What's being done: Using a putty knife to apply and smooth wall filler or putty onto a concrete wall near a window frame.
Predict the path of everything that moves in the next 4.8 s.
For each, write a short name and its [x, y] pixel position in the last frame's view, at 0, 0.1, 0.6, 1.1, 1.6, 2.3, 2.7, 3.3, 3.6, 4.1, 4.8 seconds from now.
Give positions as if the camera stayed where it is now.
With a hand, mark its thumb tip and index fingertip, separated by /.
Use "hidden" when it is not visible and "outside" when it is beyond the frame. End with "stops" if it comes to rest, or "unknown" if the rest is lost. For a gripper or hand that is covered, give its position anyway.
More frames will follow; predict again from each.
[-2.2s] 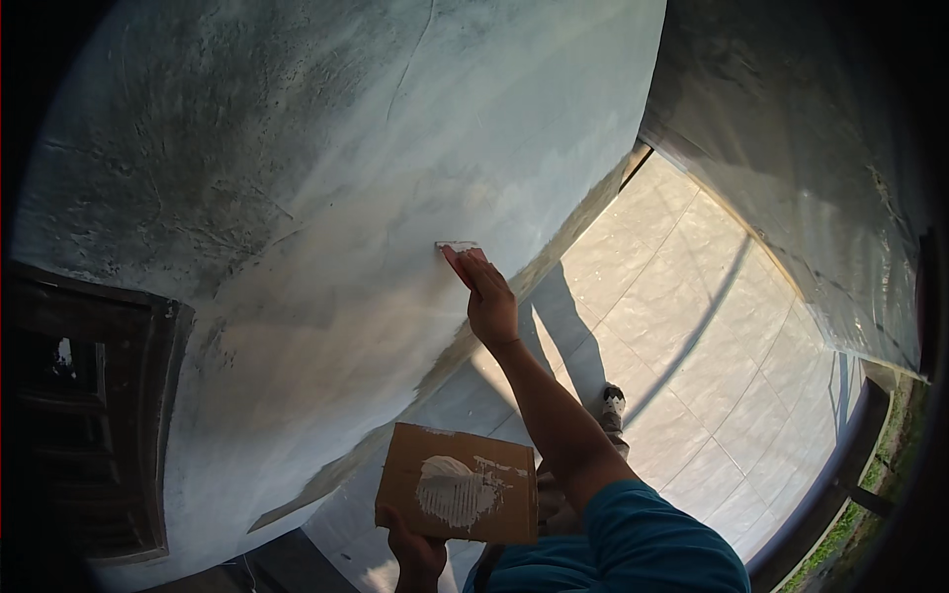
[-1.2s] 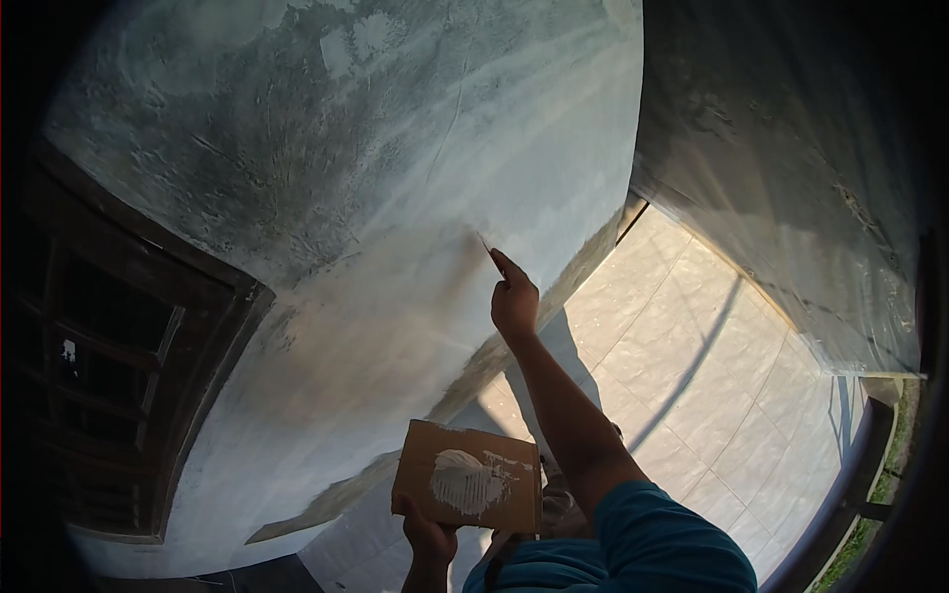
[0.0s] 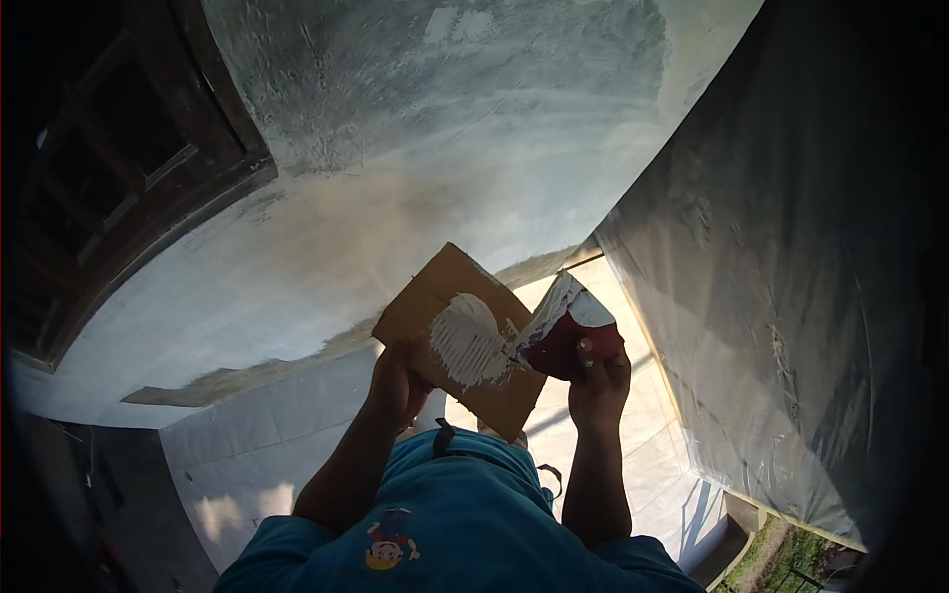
red putty knife: [568, 329] [575, 329] [626, 322] [624, 304] [614, 309] [581, 342] [569, 368] [584, 335] [552, 311] [495, 232] [479, 213]
cardboard palette with putty: [463, 339] [478, 336] [539, 336] [555, 334] [558, 336] [558, 357] [540, 358] [505, 365] [491, 375] [479, 373] [484, 391]
left hand: [400, 333]/[429, 323] [428, 339]/[451, 322] [479, 318]/[506, 311] [493, 308]/[515, 300] [502, 310]/[522, 303] [516, 322]/[537, 330] [512, 330]/[525, 339] [463, 348]/[487, 348] [446, 367]/[473, 364] [443, 386]/[464, 373] [444, 415]/[458, 401]
right hand: [588, 342]/[587, 325] [592, 337]/[591, 321] [636, 326]/[632, 301] [623, 310]/[613, 287] [614, 315]/[605, 296] [593, 349]/[585, 338] [588, 370]/[580, 360] [597, 344]/[588, 328] [560, 311]/[553, 296] [512, 246]/[494, 229] [477, 229]/[466, 214]

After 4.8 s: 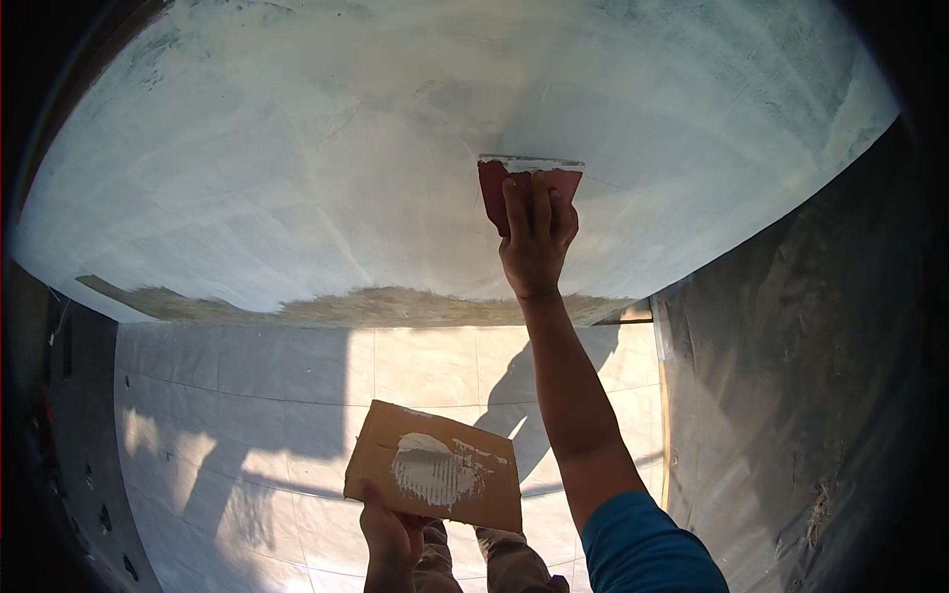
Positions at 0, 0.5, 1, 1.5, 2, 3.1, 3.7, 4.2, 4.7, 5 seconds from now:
red putty knife: [529, 191] [527, 234] [535, 318] [550, 396] [550, 230] [561, 237] [593, 220] [567, 340] [606, 403] [654, 447]
cardboard palette with putty: [434, 467] [430, 474] [421, 478] [389, 449] [378, 396] [402, 315] [403, 314] [439, 317] [532, 387] [570, 424]
left hand: [357, 480]/[393, 461] [352, 486]/[388, 468] [336, 488]/[377, 470] [302, 438]/[342, 423] [285, 357]/[327, 354] [330, 249]/[367, 270] [335, 246]/[369, 269] [370, 224]/[416, 267] [473, 279]/[506, 325] [518, 318]/[543, 367]
right hand: [518, 217]/[508, 184] [527, 256]/[508, 228] [540, 343]/[540, 314] [563, 395]/[554, 387] [565, 225]/[535, 227] [573, 233]/[556, 235] [604, 235]/[586, 234] [570, 383]/[568, 369] [620, 449]/[632, 426] [660, 479]/[662, 450]

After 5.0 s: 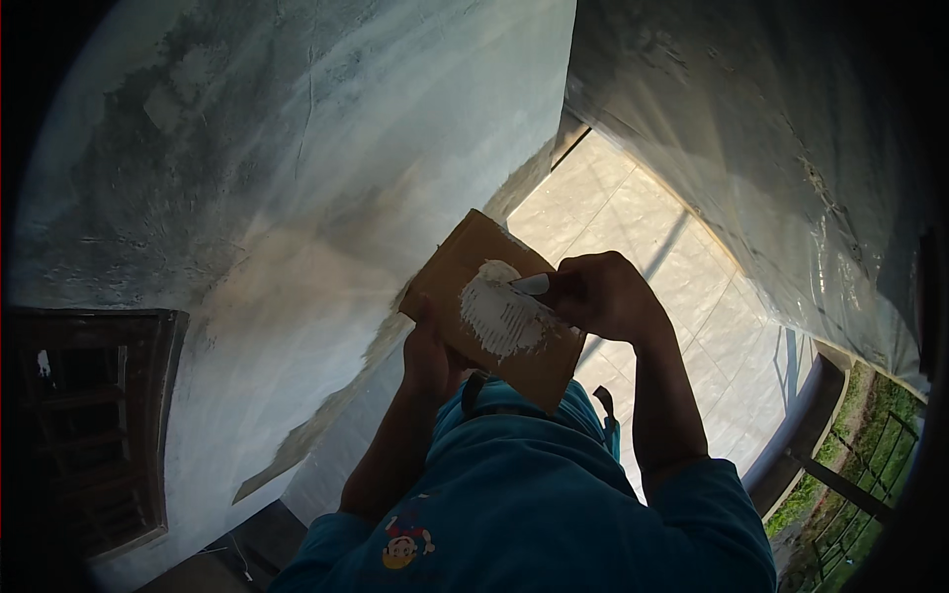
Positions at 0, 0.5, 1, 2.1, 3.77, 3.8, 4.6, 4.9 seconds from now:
red putty knife: [541, 289] [507, 327] [480, 227] [434, 162] [444, 209] [444, 204] [411, 187] [430, 215]
cardboard palette with putty: [494, 308] [482, 313] [422, 325] [397, 308] [397, 321] stops
left hand: [417, 298]/[463, 290] [440, 300]/[477, 301] [366, 319]/[402, 316] [337, 302]/[374, 303] [341, 320]/[373, 316] [340, 319]/[372, 315] [335, 320]/[370, 319] [339, 312]/[374, 310]
right hand: [558, 304]/[552, 285] [520, 341]/[528, 328] [492, 229]/[488, 226] [438, 164]/[441, 172] [438, 225]/[441, 209] [440, 216]/[441, 204] [411, 188]/[408, 194] [433, 215]/[429, 215]

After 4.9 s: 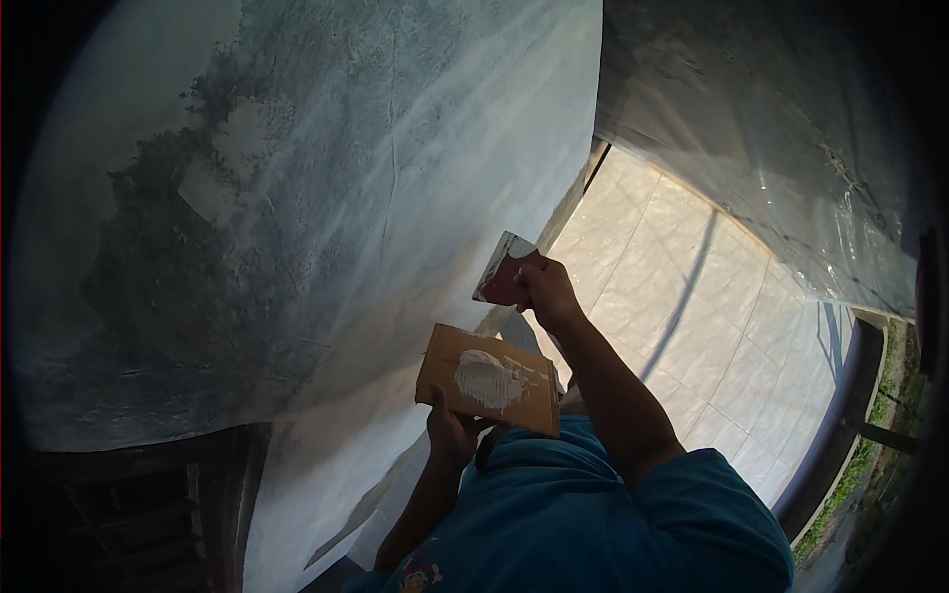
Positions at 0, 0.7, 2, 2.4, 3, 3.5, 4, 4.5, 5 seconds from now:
red putty knife: [509, 271] [487, 243] [471, 267] [525, 228] [532, 218] [531, 219] [508, 227] [618, 267] [651, 262]
cardboard palette with putty: [488, 380] [492, 374] [493, 378] [488, 378] [488, 372] [490, 370] [494, 371] [507, 361] [569, 340]
left hand: [430, 386]/[461, 375] [433, 385]/[463, 374] [437, 386]/[464, 376] [431, 393]/[460, 379] [427, 388]/[457, 370] [429, 387]/[458, 370] [435, 388]/[464, 373] [448, 380]/[479, 359] [510, 363]/[540, 335]
right hand: [513, 272]/[507, 272] [488, 253]/[487, 255] [479, 271]/[476, 267] [527, 231]/[524, 229] [538, 213]/[535, 213] [539, 217]/[536, 217] [521, 225]/[520, 224] [642, 273]/[635, 266] [672, 276]/[662, 268]

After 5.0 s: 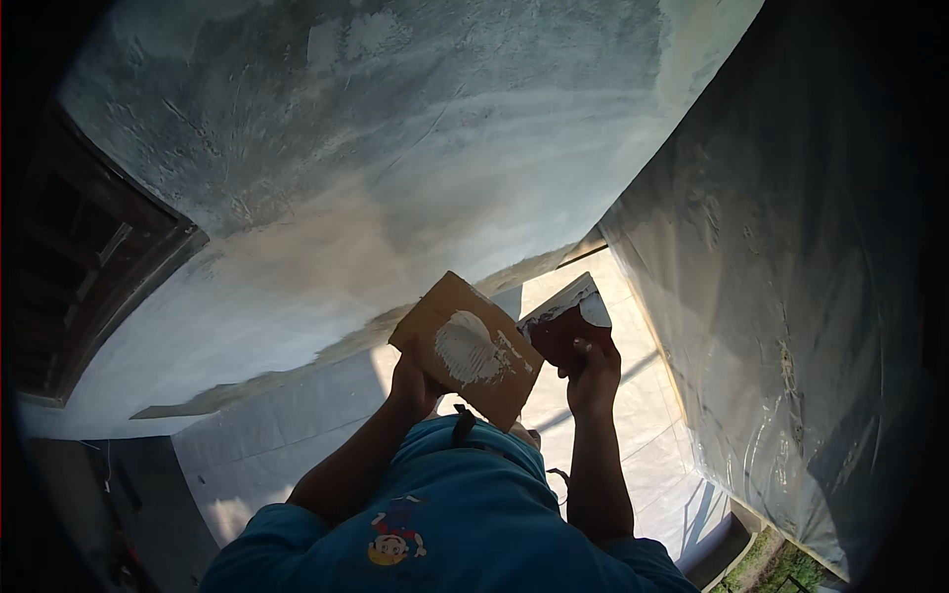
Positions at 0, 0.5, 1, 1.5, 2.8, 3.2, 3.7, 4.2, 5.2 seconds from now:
red putty knife: [568, 325] [617, 352] [626, 357] [610, 362] [600, 361] [584, 384] [550, 284] [505, 219] [506, 226]
cardboard palette with putty: [466, 348] [541, 384] [551, 389] [558, 377] [561, 367] [541, 366] [466, 372] [419, 340] [434, 323]
left hand: [408, 333]/[445, 331] [485, 375]/[517, 366] [499, 378]/[530, 368] [504, 372]/[535, 360] [525, 363]/[543, 355] [518, 358]/[539, 358] [413, 371]/[444, 365] [359, 330]/[390, 330] [376, 306]/[402, 314]
right hand: [577, 345]/[573, 335] [630, 359]/[622, 347] [633, 370]/[630, 354] [616, 368]/[604, 351] [609, 365]/[595, 353] [599, 382]/[588, 369] [558, 289]/[554, 282] [507, 219]/[508, 215] [506, 227]/[508, 224]

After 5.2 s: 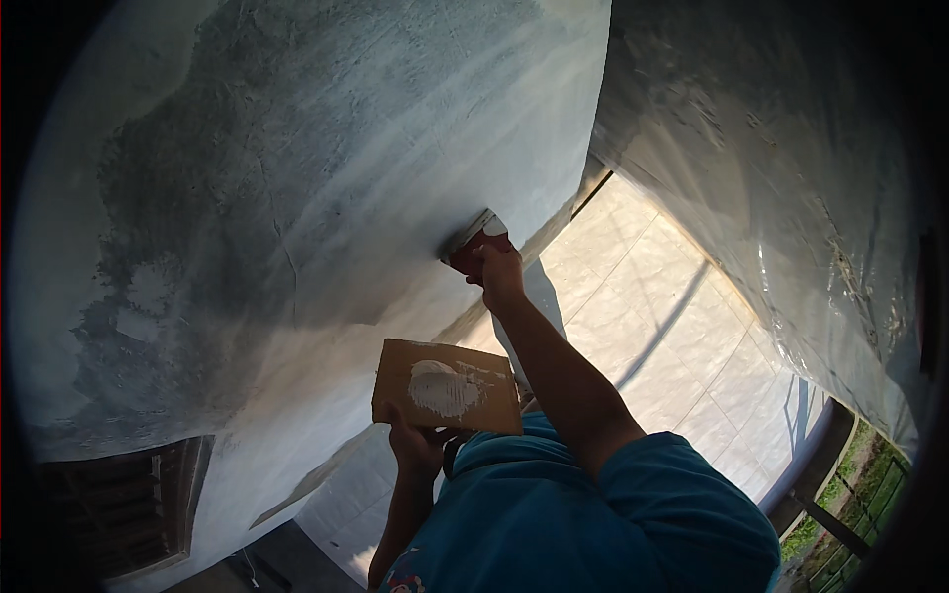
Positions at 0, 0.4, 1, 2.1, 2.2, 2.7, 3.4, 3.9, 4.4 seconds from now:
red putty knife: [477, 248] [479, 251] [503, 256] [519, 251] [511, 241] [509, 212] [543, 225] [509, 212] [532, 244]
cardboard palette with putty: [446, 387] [447, 394] [452, 391] [463, 374] [463, 374] [459, 378] [468, 366] [462, 370] [472, 353]
left hand: [382, 405]/[415, 387] [385, 417]/[416, 396] [387, 414]/[418, 395] [397, 397]/[428, 378] [397, 398]/[428, 378] [393, 405]/[424, 383] [401, 393]/[431, 370] [397, 405]/[425, 378] [407, 384]/[436, 359]
right hand: [477, 250]/[480, 242] [481, 254]/[481, 247] [508, 262]/[509, 258] [522, 254]/[520, 248] [511, 247]/[509, 239] [508, 212]/[505, 207] [542, 226]/[539, 221] [507, 226]/[503, 219] [547, 254]/[543, 247]

